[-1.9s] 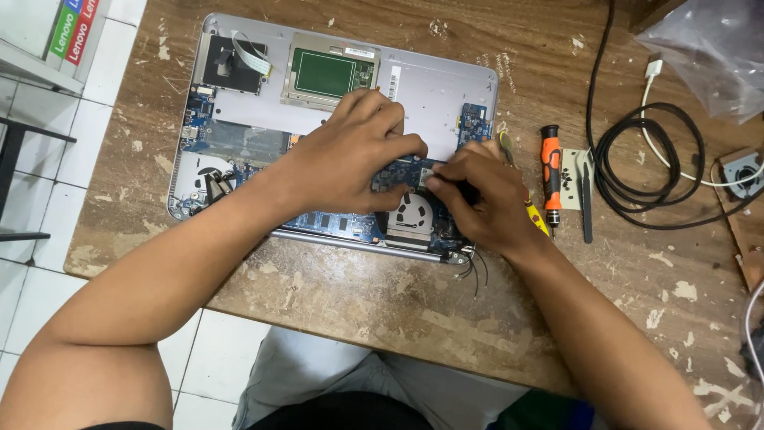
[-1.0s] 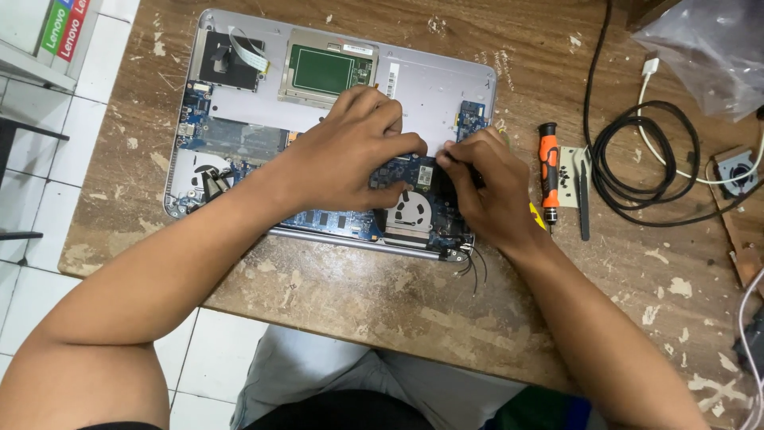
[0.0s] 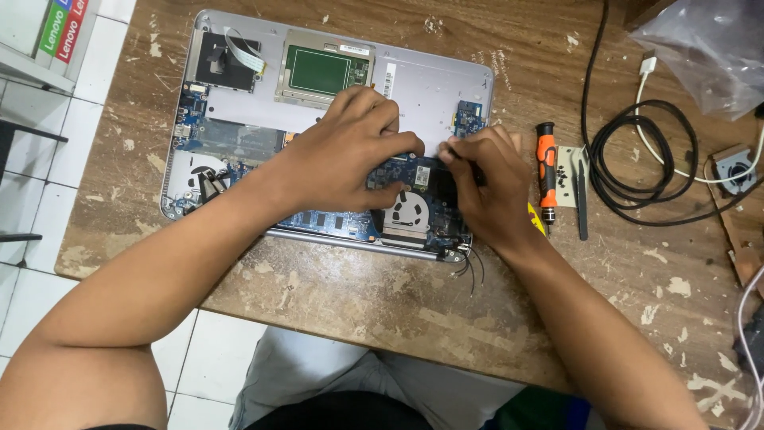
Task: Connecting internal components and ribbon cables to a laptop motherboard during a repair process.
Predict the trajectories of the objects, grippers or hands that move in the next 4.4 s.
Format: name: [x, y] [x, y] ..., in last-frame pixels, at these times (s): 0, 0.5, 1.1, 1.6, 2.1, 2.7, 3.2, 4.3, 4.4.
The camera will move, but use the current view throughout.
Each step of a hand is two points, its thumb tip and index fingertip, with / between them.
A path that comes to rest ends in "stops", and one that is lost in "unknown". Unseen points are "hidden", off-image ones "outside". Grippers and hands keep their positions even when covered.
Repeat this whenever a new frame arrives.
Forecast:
black plastic pry tool: [474, 170] [468, 178] [470, 175] [463, 178] [477, 153] [488, 164] [492, 215] [520, 189] [520, 189]
thin black antenna wires: [472, 268] [472, 268] [472, 268] [472, 268] [472, 268] [472, 268] [472, 268] [461, 204] [461, 201]
left hand: [403, 194]/[415, 155] [404, 208]/[416, 159] [404, 208]/[415, 158] [403, 206]/[416, 157] [406, 218]/[422, 165] [412, 189]/[426, 153] [431, 227]/[432, 212] [467, 215]/[469, 219] [464, 209]/[469, 214]
right hand: [443, 153]/[451, 156] [429, 170]/[439, 164] [440, 161]/[450, 166] [428, 170]/[438, 167] [463, 154]/[478, 158] [460, 162]/[474, 158] [460, 224]/[481, 221] [503, 193]/[523, 185] [509, 189]/[527, 180]

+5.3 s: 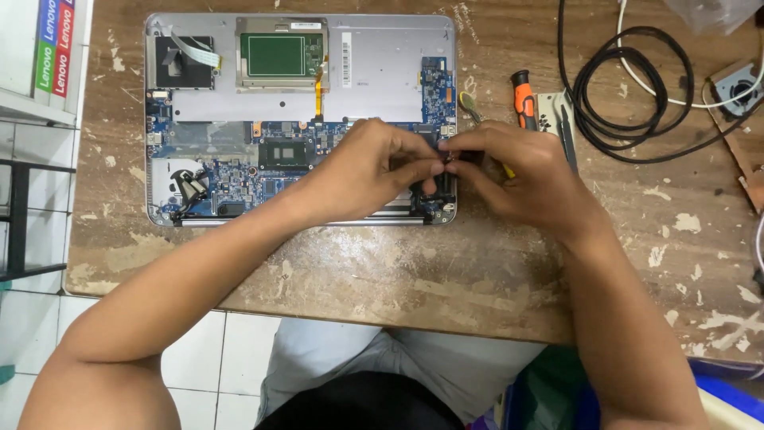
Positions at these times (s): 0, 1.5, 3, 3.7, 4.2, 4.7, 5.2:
black plastic pry tool: [470, 156] [472, 175] [481, 176] [512, 177] [508, 181] [504, 184] [504, 187]
thin black antenna wires: [446, 165] [458, 157] stops
left hand: [440, 166]/[443, 179] [450, 160]/[452, 168] stops
right hand: [446, 160]/[438, 146] [469, 155]/[462, 149] [472, 156]/[471, 146] [469, 151]/[469, 153] [469, 145]/[465, 155] [464, 150]/[462, 158] [463, 150]/[459, 154]

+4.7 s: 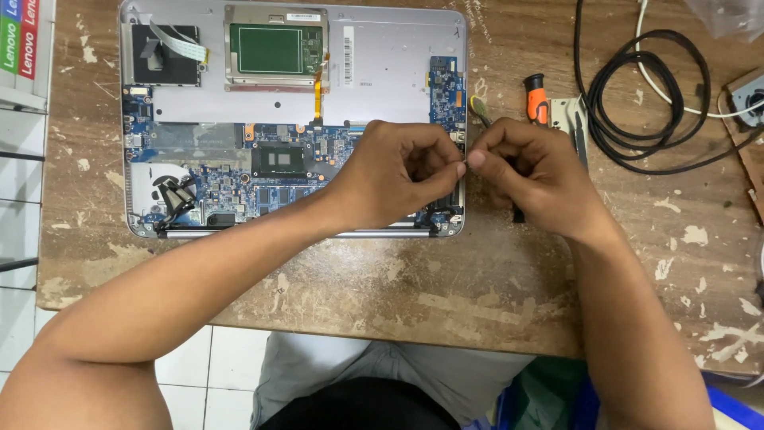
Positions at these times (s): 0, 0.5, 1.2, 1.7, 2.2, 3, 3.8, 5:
black plastic pry tool: [517, 197] [517, 201] [529, 204] [519, 199] [514, 184] [515, 184] [524, 189] [469, 154]
right hand: [475, 159]/[472, 168] [474, 159]/[470, 164] [480, 164]/[476, 163] [476, 165]/[474, 161] [472, 166]/[468, 165] [475, 166]/[467, 166] [489, 145]/[482, 149] [473, 154]/[467, 153]

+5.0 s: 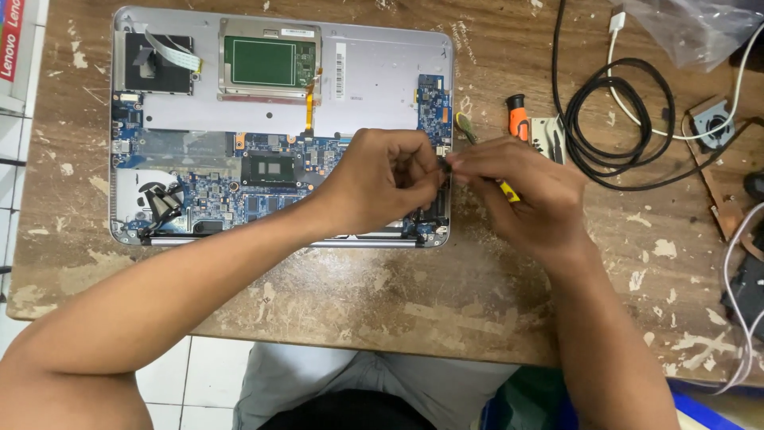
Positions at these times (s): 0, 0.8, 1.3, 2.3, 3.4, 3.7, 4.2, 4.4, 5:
black plastic pry tool: [454, 168] [459, 175] [462, 162] [492, 149] [487, 147] [488, 148] [484, 149] [492, 163] [463, 173]
left hand: [432, 181]/[433, 186] [434, 184]/[437, 188] [433, 182]/[438, 187] [442, 181]/[444, 187] [446, 178]/[450, 185] [444, 177]/[448, 185] [444, 177]/[445, 187] stops
right hand: [458, 168]/[452, 168] [467, 173]/[458, 179] [467, 162]/[463, 162] [474, 151]/[470, 139] [476, 149]/[474, 132] [481, 145]/[480, 129] [467, 150]/[470, 136] [468, 162]/[469, 153] [459, 165]/[460, 167]

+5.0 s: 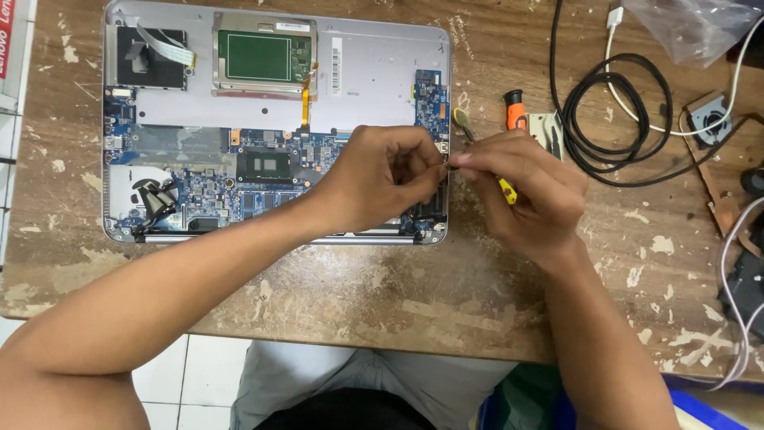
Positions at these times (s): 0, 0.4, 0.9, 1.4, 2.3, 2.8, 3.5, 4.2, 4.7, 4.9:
black plastic pry tool: [462, 168] [471, 164] [482, 158] [494, 152] [452, 165] [463, 159] [463, 163] [455, 167] hidden hidden
right hand: [457, 161]/[459, 163] [458, 157]/[447, 160] [463, 146]/[449, 156] [476, 141]/[474, 139] [461, 150]/[448, 160] [468, 150]/[462, 155] [466, 151]/[461, 156] [458, 155]/[453, 160] [466, 151]/[446, 163] [459, 155]/[442, 162]

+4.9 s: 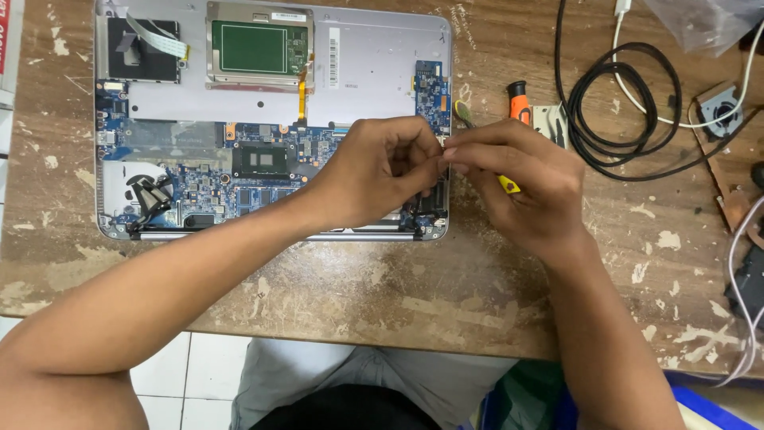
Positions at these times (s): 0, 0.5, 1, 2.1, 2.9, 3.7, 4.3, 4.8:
black plastic pry tool: hidden hidden hidden [485, 144] [486, 140] [492, 135] [483, 150] [478, 161]
right hand: [459, 149]/[441, 155] [455, 150]/[445, 156] [470, 139]/[450, 151] [467, 141]/[465, 134] [469, 141]/[471, 121] [481, 133]/[486, 114] [455, 143]/[456, 139] [452, 153]/[453, 150]

